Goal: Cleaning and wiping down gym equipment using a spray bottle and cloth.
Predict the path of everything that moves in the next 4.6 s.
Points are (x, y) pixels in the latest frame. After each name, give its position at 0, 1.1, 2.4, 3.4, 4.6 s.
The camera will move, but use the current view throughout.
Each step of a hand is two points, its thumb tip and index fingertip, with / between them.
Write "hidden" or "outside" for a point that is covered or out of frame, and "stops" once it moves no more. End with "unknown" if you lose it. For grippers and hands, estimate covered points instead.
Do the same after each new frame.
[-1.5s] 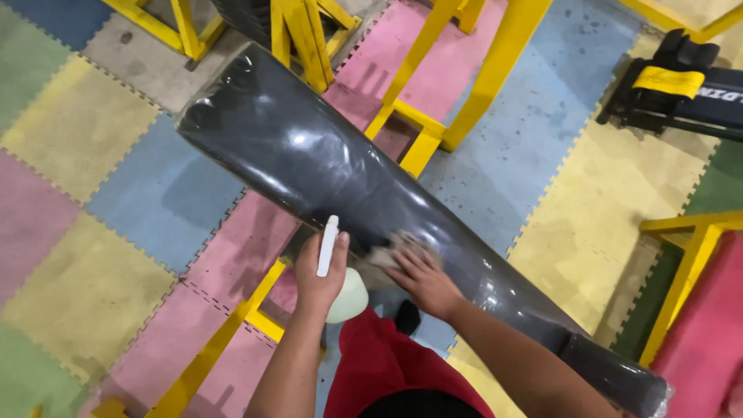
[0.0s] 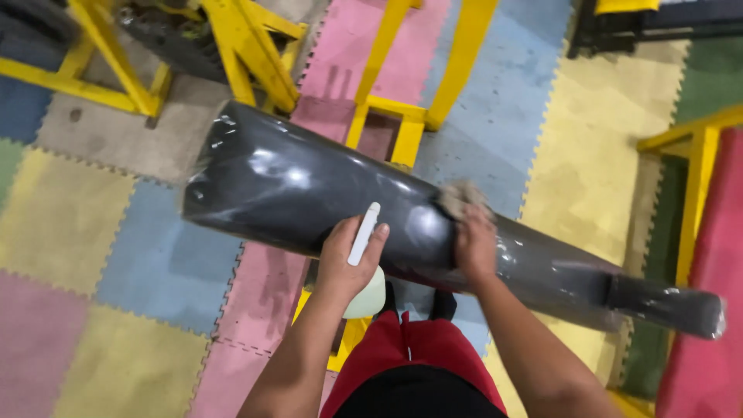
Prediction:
spray bottle with white nozzle: (365, 274) (353, 277) (306, 337) (365, 269) (383, 228)
grey cleaning cloth: (463, 203) (369, 180) (232, 202) (371, 187) (432, 229)
left hand: (384, 227)/(372, 220) (365, 231)/(351, 220) (286, 309)/(277, 308) (367, 231)/(354, 223) (414, 204)/(412, 195)
right hand: (458, 224)/(462, 203) (370, 212)/(368, 189) (252, 251)/(233, 235) (372, 222)/(370, 194) (415, 245)/(428, 230)

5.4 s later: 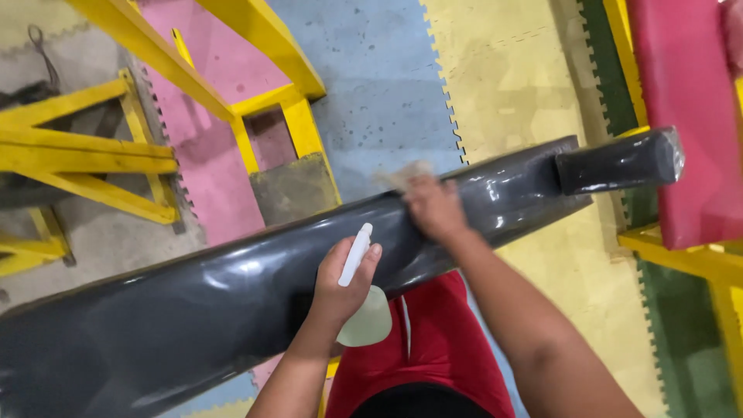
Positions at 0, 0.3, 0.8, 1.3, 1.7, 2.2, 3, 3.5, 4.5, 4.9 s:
spray bottle with white nozzle: (362, 298) (361, 309) (370, 332) (366, 388) outside outside outside (309, 402) (340, 335) (319, 318)
grey cleaning cloth: (406, 178) (447, 174) (428, 199) (261, 268) (334, 294) outside (375, 265) (441, 229) (372, 246) (448, 219)
left hand: (376, 252)/(368, 245) (367, 258)/(360, 256) (360, 275)/(357, 279) (328, 335)/(330, 332) outside outside (284, 390)/(277, 371) (335, 358)/(326, 344) (362, 296)/(354, 287) (342, 308)/(338, 282)
right hand: (412, 201)/(410, 189) (433, 189)/(437, 185) (427, 208)/(432, 212) (278, 275)/(275, 263) (355, 310)/(339, 291) outside (372, 296)/(365, 278) (434, 256)/(428, 237) (376, 276)/(374, 251) (429, 244)/(441, 227)

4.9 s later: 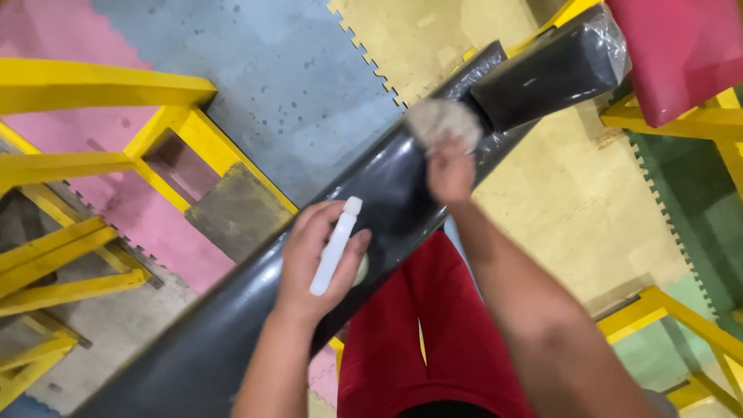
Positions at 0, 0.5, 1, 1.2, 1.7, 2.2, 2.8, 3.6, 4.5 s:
spray bottle with white nozzle: (342, 252) (236, 251) (177, 291) (215, 271) (330, 218) (369, 210) (358, 205) (342, 205) (387, 216)
grey cleaning cloth: (442, 124) (388, 142) (270, 248) (302, 210) (438, 142) (416, 141) (429, 126) (433, 89) (439, 176)
left hand: (362, 235)/(347, 210) (292, 248)/(295, 227) (229, 300)/(241, 273) (267, 282)/(275, 256) (378, 225)/(377, 212) (410, 202)/(399, 195) (397, 185)/(384, 179) (381, 191)/(371, 185) (417, 198)/(409, 185)
right hand: (432, 158)/(438, 136) (390, 167)/(393, 158) (246, 295)/(236, 273) (304, 244)/(300, 237) (438, 181)/(434, 155) (426, 184)/(423, 157) (420, 143)/(427, 138) (426, 123)/(433, 111) (428, 201)/(441, 184)

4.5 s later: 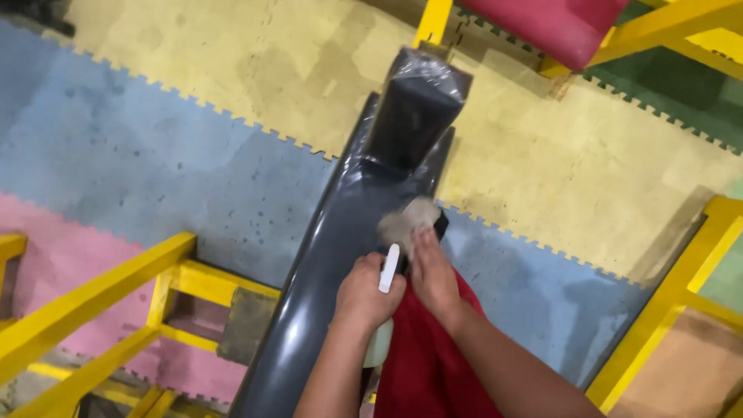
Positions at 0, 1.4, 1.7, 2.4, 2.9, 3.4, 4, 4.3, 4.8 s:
spray bottle with white nozzle: (381, 311) (314, 396) (326, 395) (355, 344) (359, 334) (355, 330) (346, 347) (344, 346) (343, 353)
grey cleaning cloth: (410, 222) (357, 294) (351, 113) (307, 203) (304, 202) (289, 169) (394, 200) (392, 201) (383, 166)
left hand: (398, 276)/(384, 263) (314, 339)/(299, 327) (324, 343)/(309, 327) (337, 296)/(330, 296) (334, 287)/(327, 285) (340, 282)/(332, 276) (341, 292)/(332, 280) (346, 298)/(334, 280) (352, 297)/(339, 275)
right hand: (415, 252)/(416, 227) (367, 290)/(355, 280) (382, 167)/(357, 137) (344, 229)/(332, 221) (336, 232)/(316, 234) (309, 191)/(304, 167) (400, 191)/(391, 176) (392, 198)/(388, 180) (399, 175)/(382, 154)

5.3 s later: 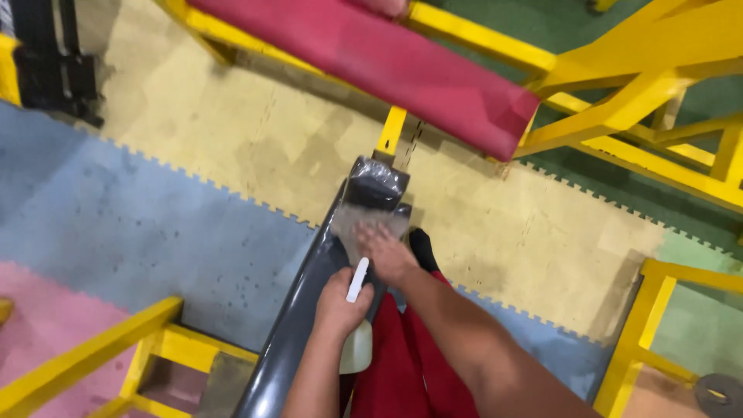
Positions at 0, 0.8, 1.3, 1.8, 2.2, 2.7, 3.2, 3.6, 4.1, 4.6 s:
spray bottle with white nozzle: (355, 327) (438, 343) (708, 353) outside outside outside outside outside outside outside
grey cleaning cloth: (365, 226) outside outside outside outside outside outside outside outside outside
left hand: (369, 282)/(360, 269) (495, 307)/(490, 271) outside outside outside outside outside outside outside outside
right hand: (368, 254)/(357, 235) outside outside outside outside outside outside outside outside outside

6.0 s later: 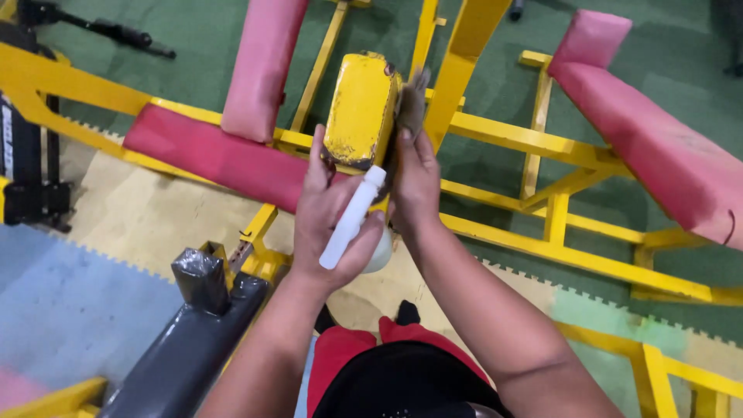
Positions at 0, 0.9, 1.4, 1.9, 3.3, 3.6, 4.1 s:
spray bottle with white nozzle: (360, 225) (350, 228) (354, 232) (384, 234) (475, 169) (465, 160) (450, 182)
grey cleaning cloth: (412, 107) (391, 61) (411, 117) (380, 31) (386, 91) (385, 97) (392, 91)
left hand: (374, 219)/(379, 188) (364, 219)/(371, 186) (369, 217)/(373, 185) (393, 218)/(388, 193) (468, 135)/(436, 124) (458, 130)/(428, 121) (443, 155)/(420, 150)
right hand: (403, 137)/(391, 118) (399, 113)/(399, 75) (406, 128)/(394, 113) (392, 75)/(378, 55) (411, 104)/(397, 90) (412, 110)/(398, 102) (420, 104)/(396, 81)

